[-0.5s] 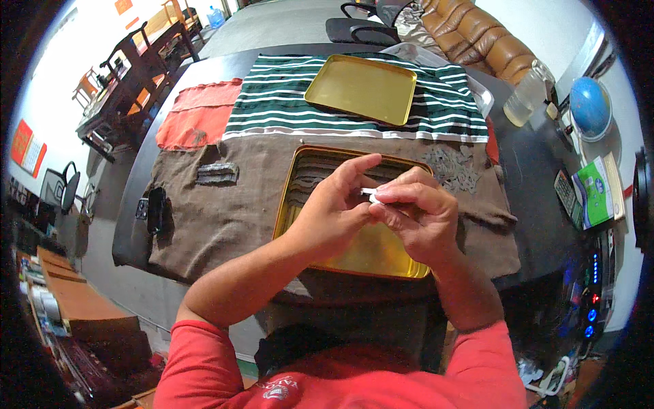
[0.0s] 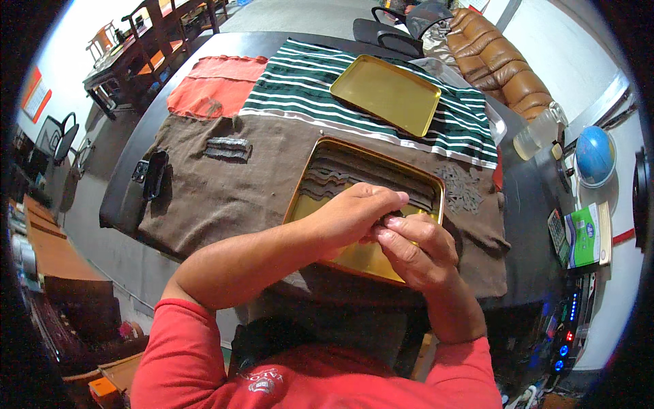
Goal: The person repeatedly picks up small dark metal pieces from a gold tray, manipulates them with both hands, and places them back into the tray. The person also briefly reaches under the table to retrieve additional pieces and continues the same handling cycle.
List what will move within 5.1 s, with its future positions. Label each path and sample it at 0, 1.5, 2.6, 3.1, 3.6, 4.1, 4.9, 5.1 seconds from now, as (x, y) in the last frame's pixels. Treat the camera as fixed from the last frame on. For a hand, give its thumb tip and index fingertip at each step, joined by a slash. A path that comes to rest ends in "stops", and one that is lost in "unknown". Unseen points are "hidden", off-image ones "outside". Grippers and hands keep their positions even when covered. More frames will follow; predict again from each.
stack of small dark metal pieces: (390, 218) (391, 205) (397, 197) (390, 201) stops
left hand: (402, 195)/(392, 220) (392, 178)/(397, 198) (392, 186)/(426, 184) (381, 174)/(425, 192) (374, 192)/(427, 194) (380, 192)/(426, 194) (381, 203)/(424, 195) (380, 202)/(426, 195)
right hand: (384, 245)/(381, 231) (382, 238)/(382, 233) (385, 232)/(385, 227) (380, 237)/(375, 226) (383, 230)/(379, 228) stops

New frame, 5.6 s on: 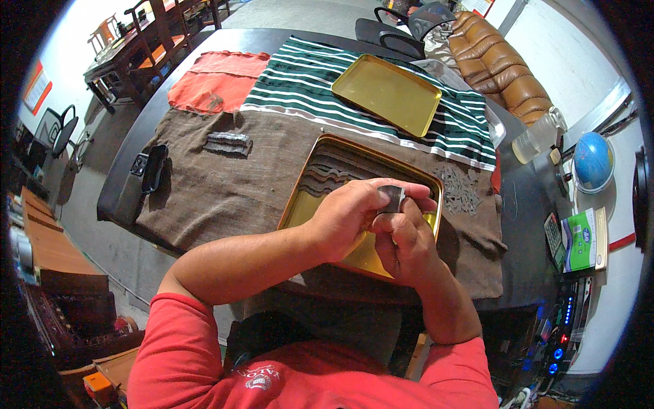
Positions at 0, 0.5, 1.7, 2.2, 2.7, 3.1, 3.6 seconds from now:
left hand: (386, 200)/(425, 192) (404, 193)/(427, 194) (373, 193)/(423, 195) (373, 195)/(424, 196) (381, 187)/(422, 196) (382, 189)/(414, 182) (383, 214)/(395, 192)
right hand: (382, 229)/(377, 226) (382, 228)/(375, 222) (384, 226)/(378, 226) (382, 229)/(377, 226) (380, 231)/(374, 227) (389, 236)/(386, 226) (406, 197)/(402, 194)

